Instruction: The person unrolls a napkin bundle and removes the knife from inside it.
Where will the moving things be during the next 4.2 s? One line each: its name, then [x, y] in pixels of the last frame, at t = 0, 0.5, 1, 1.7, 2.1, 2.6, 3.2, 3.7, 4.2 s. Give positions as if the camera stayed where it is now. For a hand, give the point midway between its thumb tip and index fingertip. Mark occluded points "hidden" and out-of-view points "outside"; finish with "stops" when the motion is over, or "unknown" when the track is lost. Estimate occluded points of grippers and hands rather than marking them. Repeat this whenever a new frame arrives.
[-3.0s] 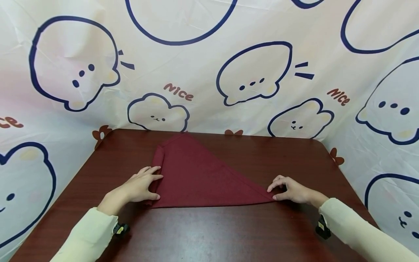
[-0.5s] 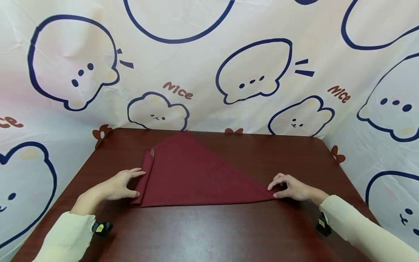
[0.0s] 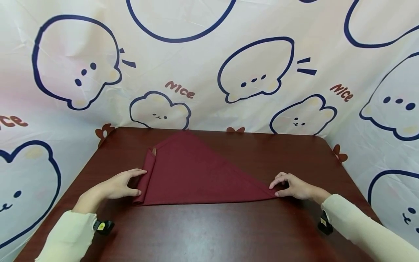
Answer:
left hand: [141, 183] [144, 178] [152, 176] [151, 183] [149, 185] [150, 183] [149, 183] [145, 182] [141, 182]

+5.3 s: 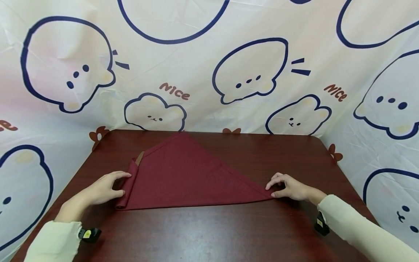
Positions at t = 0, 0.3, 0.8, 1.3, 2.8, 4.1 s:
dark red cloth napkin: [187, 177] [187, 177] [189, 178] [198, 179] [217, 178] [217, 178]
wooden knife: [139, 160] [139, 160] [140, 159] [148, 160] [167, 159] [167, 160]
left hand: [124, 184] [124, 184] [125, 185] [135, 186] [157, 181] [162, 191]
right hand: [264, 192] [264, 193] [266, 194] [276, 196] [297, 196] [297, 196]

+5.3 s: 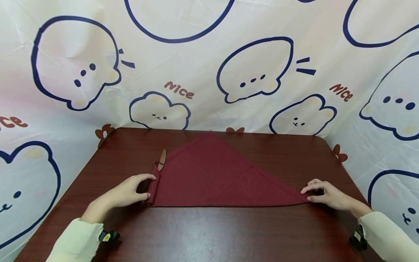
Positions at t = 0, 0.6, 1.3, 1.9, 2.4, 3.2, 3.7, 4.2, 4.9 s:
wooden knife: [162, 162] [162, 162] [162, 162] [162, 163] [161, 163] [159, 164] [155, 163] [151, 165] [151, 163]
left hand: [150, 186] [148, 186] [154, 182] [159, 187] [156, 188] [151, 186] [146, 186] [139, 185] [146, 184]

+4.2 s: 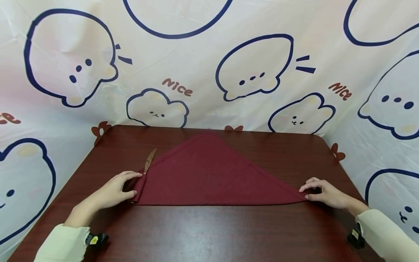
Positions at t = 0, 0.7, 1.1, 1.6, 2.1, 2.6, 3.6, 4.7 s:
wooden knife: [149, 163] [148, 162] [149, 162] [148, 162] [147, 163] [147, 163] [141, 163] [138, 164]
left hand: [136, 184] [144, 183] [144, 189] [143, 190] [143, 189] [141, 189] [134, 187] [127, 185]

